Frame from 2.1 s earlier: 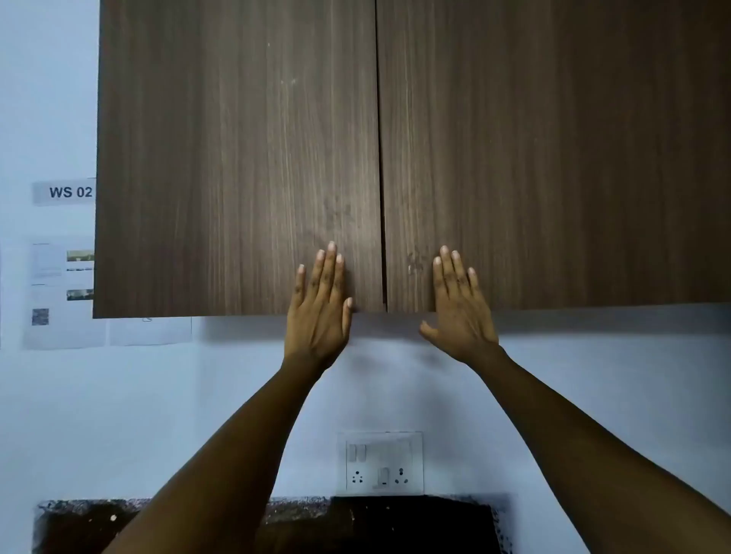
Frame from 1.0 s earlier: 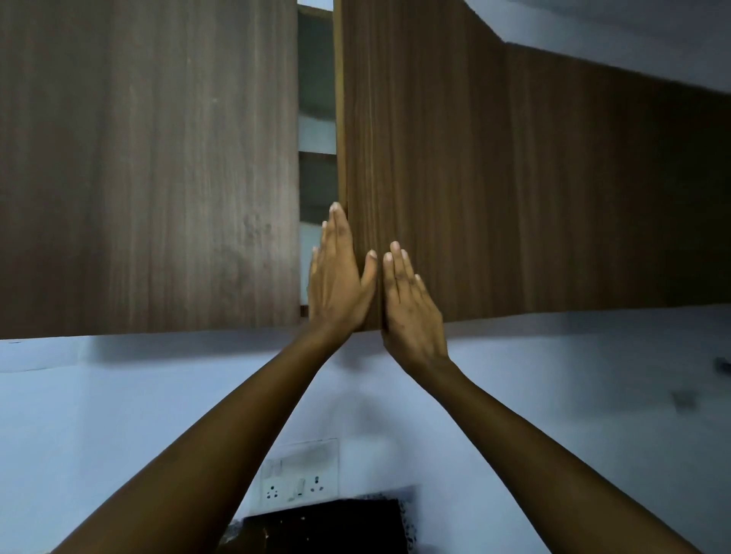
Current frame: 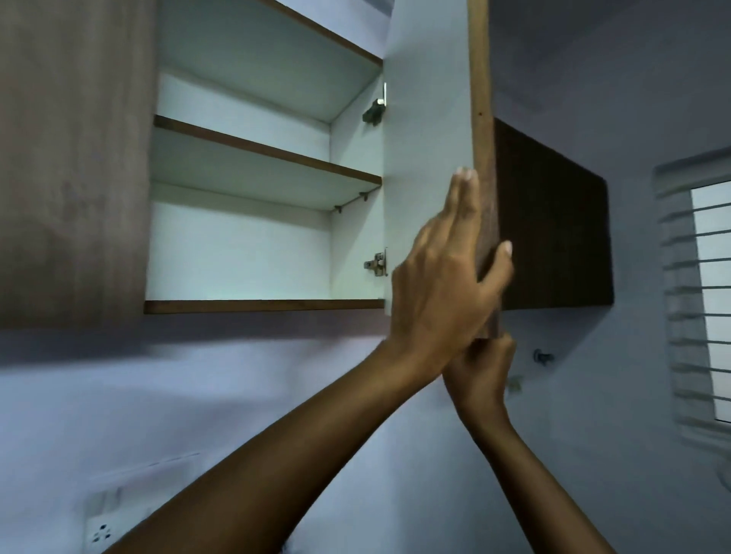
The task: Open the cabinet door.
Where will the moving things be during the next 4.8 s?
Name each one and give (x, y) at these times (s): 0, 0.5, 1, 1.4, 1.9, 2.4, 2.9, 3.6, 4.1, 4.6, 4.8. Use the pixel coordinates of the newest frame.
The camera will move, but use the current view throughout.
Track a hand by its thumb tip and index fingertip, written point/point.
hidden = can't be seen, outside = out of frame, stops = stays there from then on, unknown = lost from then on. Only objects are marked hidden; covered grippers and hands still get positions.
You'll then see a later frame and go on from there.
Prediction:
wood-grain cabinet door with white inner face: (436, 148) (479, 163) (512, 175) (517, 185) (517, 185) (517, 185) hidden hidden hidden hidden hidden
wood-grain cabinet door with white inner face: (74, 160) (74, 160) (74, 160) (74, 160) (74, 160) (74, 160) outside outside hidden hidden hidden

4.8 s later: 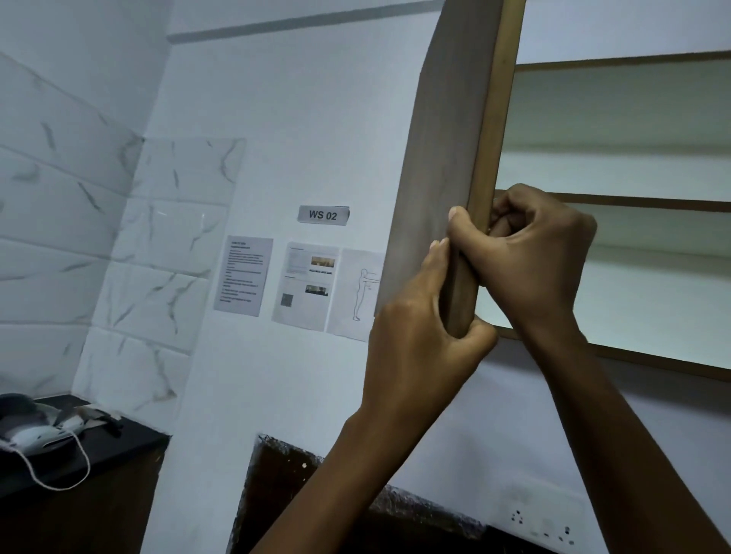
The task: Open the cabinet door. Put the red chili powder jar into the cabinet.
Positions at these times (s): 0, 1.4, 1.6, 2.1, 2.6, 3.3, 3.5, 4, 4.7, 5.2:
wood-grain cabinet door with white inner face: (451, 166) (319, 142) (327, 155) (365, 311) stops
left hand: (478, 323)/(458, 229) (216, 263)/(200, 218) (228, 264)/(213, 220) (233, 320)/(237, 309) outside outside outside outside outside outside
right hand: (461, 203)/(483, 232) (184, 172)/(227, 181) (214, 185)/(243, 199) (329, 328)/(321, 315) outside outside outside outside outside outside

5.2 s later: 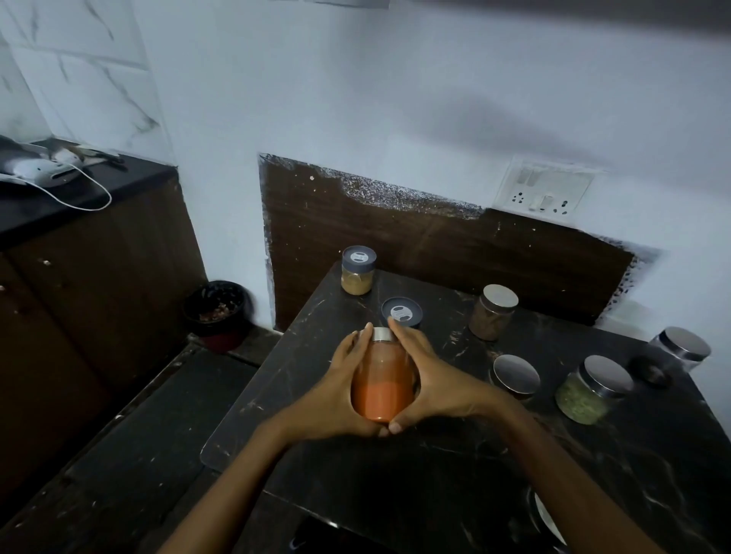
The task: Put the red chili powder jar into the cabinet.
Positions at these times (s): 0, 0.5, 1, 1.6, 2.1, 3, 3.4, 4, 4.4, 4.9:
red chili powder jar with steel lid: (383, 377) (381, 375) (377, 373) (375, 369) (374, 363) (391, 339) (434, 235) outside outside outside
left hand: (389, 432)/(370, 322) (385, 375)/(361, 314) (366, 348)/(355, 327) (359, 341)/(363, 346) (354, 333)/(361, 342) (369, 306)/(380, 315) (406, 201)/(433, 218) outside outside outside
right hand: (386, 423)/(387, 313) (392, 423)/(397, 313) (391, 423)/(398, 310) (382, 424)/(396, 310) (377, 426)/(399, 309) (390, 400)/(414, 280) (425, 297)/(470, 164) (494, 37)/outside outside outside

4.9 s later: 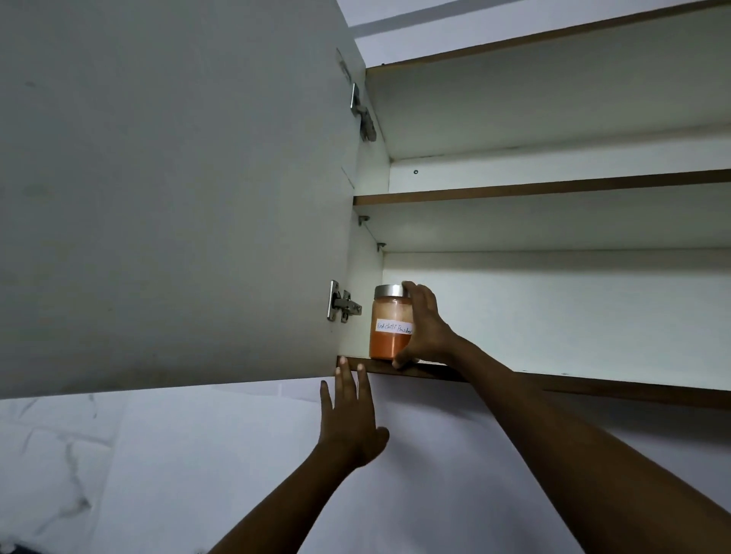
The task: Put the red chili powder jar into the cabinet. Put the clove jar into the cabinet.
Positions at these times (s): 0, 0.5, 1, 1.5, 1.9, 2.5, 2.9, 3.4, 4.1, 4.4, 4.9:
red chili powder jar with steel lid: (392, 323) (376, 324) stops
left hand: (385, 422)/(358, 360) (390, 437)/(359, 364) (407, 465)/(386, 416) outside unknown
right hand: (392, 363)/(403, 284) (373, 354)/(393, 284) (523, 547)/(516, 530) outside unknown

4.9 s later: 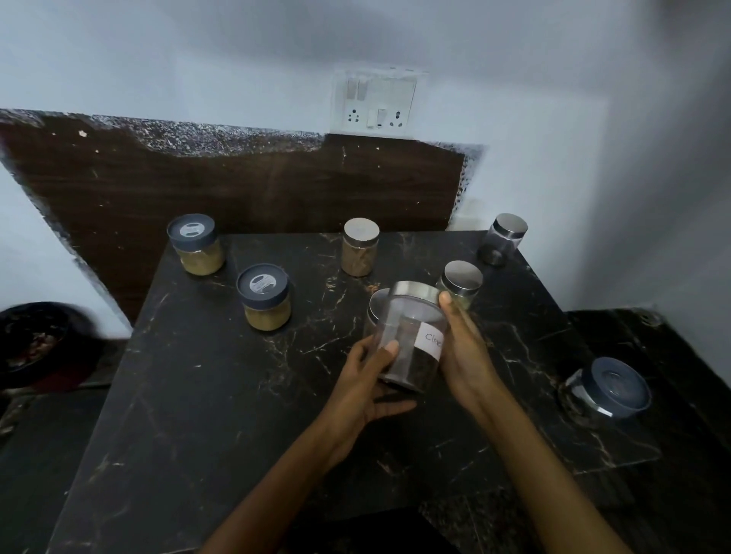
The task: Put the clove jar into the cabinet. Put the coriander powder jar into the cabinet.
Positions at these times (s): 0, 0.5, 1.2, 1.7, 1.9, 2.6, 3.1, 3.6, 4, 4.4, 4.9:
clear clove jar with steel lid: (410, 337) (427, 286) (362, 209) outside outside outside outside outside stops
left hand: (398, 347)/(392, 332) (449, 350)/(397, 262) (360, 246)/(332, 170) outside outside outside outside outside (215, 100)/(231, 90) (244, 288)/(243, 251) (253, 305)/(235, 265)
right hand: (437, 297)/(418, 294) (451, 241)/(431, 245) (371, 208)/(386, 157) outside outside outside outside outside (252, 128)/(238, 108) (284, 280)/(279, 253) (266, 302)/(268, 277)

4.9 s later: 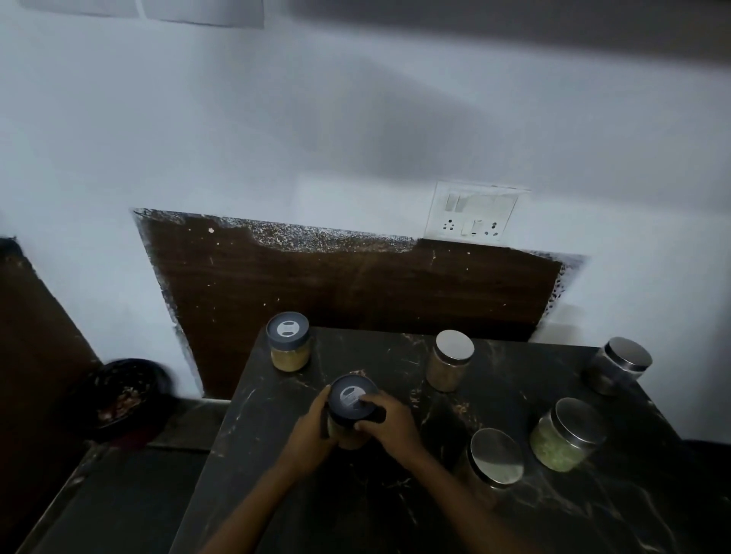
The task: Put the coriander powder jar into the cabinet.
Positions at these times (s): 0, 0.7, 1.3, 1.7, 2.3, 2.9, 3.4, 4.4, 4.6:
coriander powder jar with gray lid: (351, 411) (392, 348) (399, 336) (405, 329) (416, 322) (427, 308) (472, 132) outside outside
left hand: (344, 430)/(329, 380) (366, 345)/(377, 324) (373, 332)/(387, 322) (393, 334)/(387, 317) (395, 321)/(413, 319) (441, 348)/(407, 294) (472, 205)/(436, 122) outside outside
right hand: (356, 426)/(359, 394) (415, 322)/(413, 309) (431, 300)/(421, 285) (425, 297)/(428, 285) (446, 281)/(426, 279) (447, 270)/(442, 264) (503, 107)/(510, 91) outside outside

